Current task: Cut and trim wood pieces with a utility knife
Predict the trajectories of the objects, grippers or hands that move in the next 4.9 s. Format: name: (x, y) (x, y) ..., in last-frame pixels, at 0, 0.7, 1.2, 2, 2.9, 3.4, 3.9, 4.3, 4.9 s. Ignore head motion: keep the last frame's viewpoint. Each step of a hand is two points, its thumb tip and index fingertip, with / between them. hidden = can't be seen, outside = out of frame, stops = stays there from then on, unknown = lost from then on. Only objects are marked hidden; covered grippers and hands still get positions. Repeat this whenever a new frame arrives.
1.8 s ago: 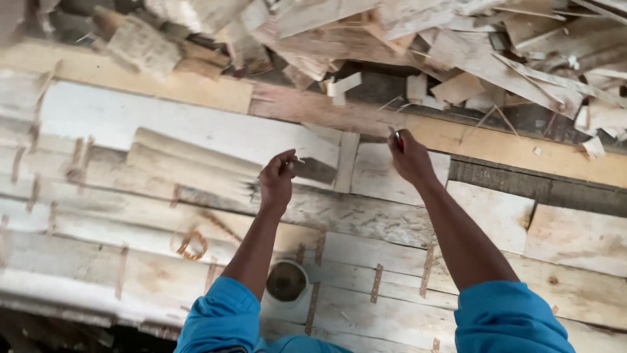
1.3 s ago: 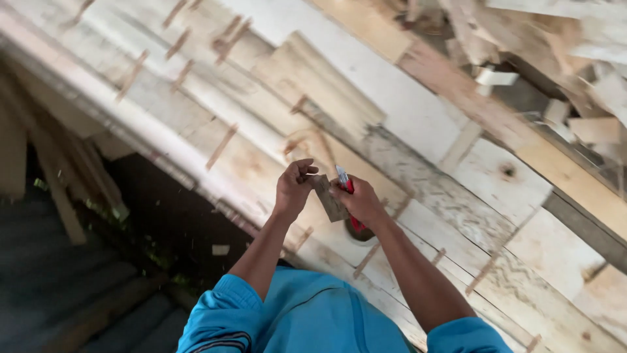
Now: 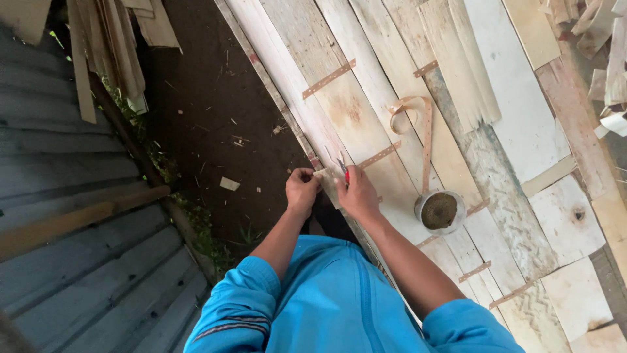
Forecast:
red utility knife: (347, 177) (331, 178) hidden hidden hidden hidden (347, 211) (350, 217) (352, 201)
left hand: (319, 176)/(312, 174) (321, 175)/(314, 174) (322, 174)/(315, 174) (321, 174)/(314, 175) (322, 176)/(314, 175) (325, 178)/(316, 175) (325, 174)/(315, 175) (324, 177)/(317, 176) (304, 159)/(312, 157)
right hand: (336, 181)/(346, 174) (330, 185)/(335, 186) (330, 185)/(334, 184) (336, 191)/(337, 188) (340, 204)/(343, 204) (342, 214)/(344, 214) (345, 222)/(352, 217) (349, 227)/(357, 229) (335, 206)/(350, 199)

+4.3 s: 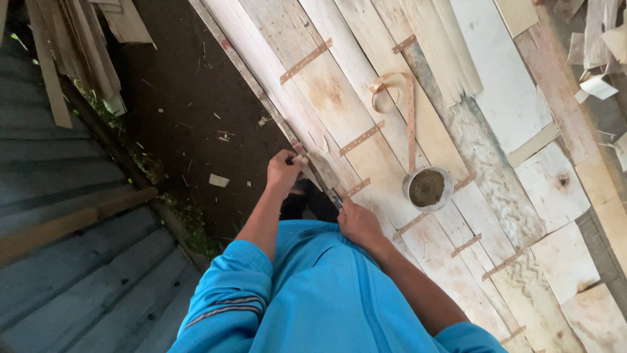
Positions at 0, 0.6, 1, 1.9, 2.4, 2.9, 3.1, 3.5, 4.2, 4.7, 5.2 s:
red utility knife: (337, 201) (338, 185) (407, 178) (580, 173) (571, 161) (573, 159) (568, 161) (559, 161) (570, 160) (572, 163) (562, 160)
small thin veneer piece: (320, 170) (304, 158) (374, 134) (565, 127) (555, 118) (546, 118) stops
left hand: (306, 161)/(300, 162) (284, 145)/(293, 142) (368, 131)/(369, 128) (554, 125)/(561, 118) (542, 114)/(546, 107) (533, 114)/(539, 108) stops
right hand: (337, 211)/(345, 212) (321, 190)/(336, 183) (405, 157)/(408, 161) (581, 159)/(579, 163) (570, 155)/(569, 158) (576, 151)/(570, 156) (569, 152)/(565, 156) (562, 150)/(555, 157) (569, 149)/(563, 155) (571, 151)/(563, 159) (564, 146)/(555, 156)

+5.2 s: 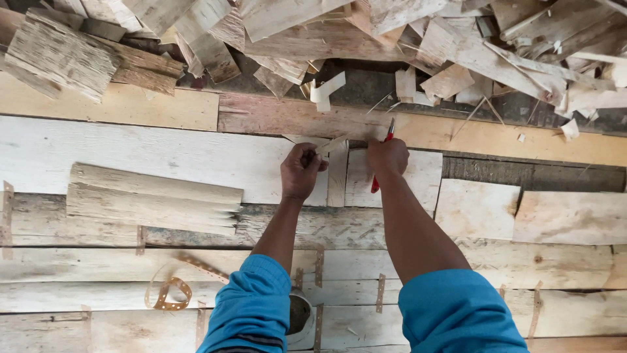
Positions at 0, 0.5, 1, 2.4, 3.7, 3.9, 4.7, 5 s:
red utility knife: (384, 155) (396, 160) (414, 161) (412, 155) (411, 155) stops
small thin veneer piece: (330, 146) (329, 146) (349, 145) (366, 145) stops
left hand: (317, 156)/(316, 148) (318, 156)/(317, 149) (347, 148)/(350, 141) (351, 151)/(349, 142) (350, 152)/(353, 149) (358, 160)/(362, 150) (370, 179)/(363, 144) (354, 167)/(357, 147)
right hand: (371, 145)/(377, 152) (394, 144)/(390, 149) (400, 151)/(403, 142) (395, 145)/(398, 147) (400, 142)/(403, 148) (397, 143)/(402, 149) stops

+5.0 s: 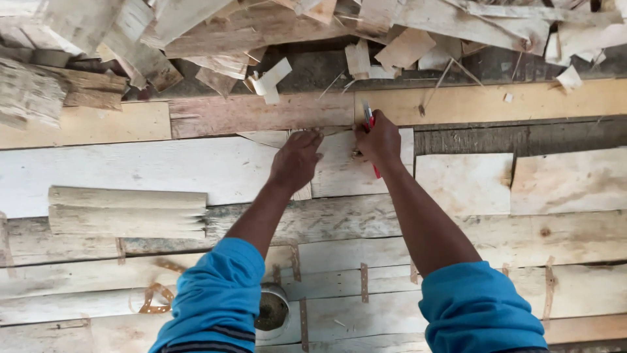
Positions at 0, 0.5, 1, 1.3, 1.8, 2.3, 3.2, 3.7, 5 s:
red utility knife: (372, 139) (394, 144) (380, 134) (377, 131) (384, 125) (376, 129) (363, 136) (396, 146) (400, 124)
small thin veneer piece: (333, 130) (327, 133) (320, 132) (319, 133) (323, 133) (335, 131) (332, 133) (328, 126) (329, 124)
left hand: (320, 157)/(321, 136) (319, 158)/(315, 134) (322, 157)/(314, 140) (321, 157)/(312, 142) (319, 159)/(314, 137) (319, 159)/(316, 136) (311, 137)/(314, 135) (316, 151)/(316, 137) (319, 151)/(313, 139)
right hand: (355, 130)/(366, 127) (350, 147)/(348, 141) (338, 144)/(338, 142) (334, 142)/(333, 141) (348, 137)/(343, 133) (371, 139)/(373, 127) (359, 145)/(362, 134) (351, 150)/(351, 144) (363, 130)/(363, 127)

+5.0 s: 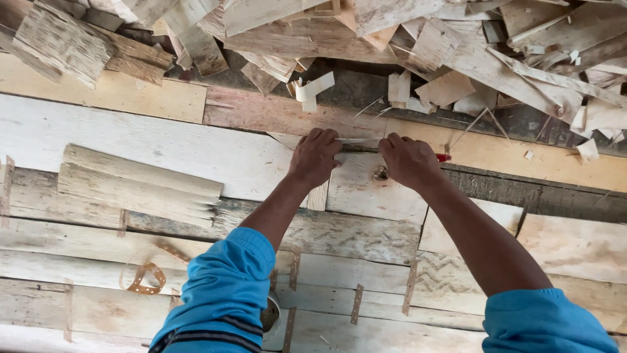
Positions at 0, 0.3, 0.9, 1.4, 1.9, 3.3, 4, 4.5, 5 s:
red utility knife: (423, 156) (407, 176) (410, 179) (408, 175) (398, 164) (421, 162) (411, 147) (380, 152) (372, 156)
left hand: (338, 164)/(336, 151) (338, 165)/(336, 158) (332, 156)/(335, 155) (332, 150)/(335, 149) (343, 165)/(338, 144) (340, 168)/(337, 150) (339, 167)/(342, 153) (339, 158)/(336, 153) (334, 155)/(337, 148)
right hand: (386, 154)/(386, 150) (368, 166)/(370, 160) (370, 168)/(370, 161) (370, 169)/(364, 159) (368, 165)/(360, 157) (376, 161)/(379, 158) (382, 156)/(378, 150) (370, 161)/(375, 154) (363, 158)/(366, 153)

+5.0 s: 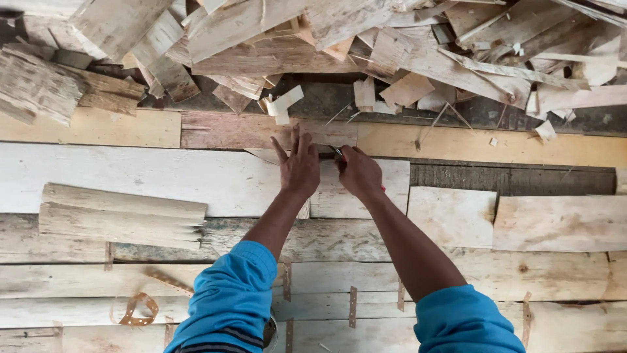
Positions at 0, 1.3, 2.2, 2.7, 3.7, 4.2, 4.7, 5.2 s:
red utility knife: (348, 160) (385, 159) (419, 198) (417, 195) (416, 192) (417, 193) (417, 181) (363, 157)
small thin veneer piece: (326, 149) hidden hidden hidden hidden (341, 155) (326, 155) (326, 155)
left hand: (312, 164)/(314, 157) (328, 168)/(333, 144) (335, 182)/(327, 149) (334, 182)/(327, 152) (331, 177)/(319, 150) (347, 182)/(333, 152) (320, 174)/(303, 145) (318, 174)/(305, 151)
right hand: (339, 163)/(341, 158) (373, 156)/(377, 151) (402, 188)/(408, 186) (400, 183)/(405, 182) (401, 183)/(406, 182) (402, 185)/(407, 183) (402, 179)/(412, 181) (351, 160)/(358, 157)

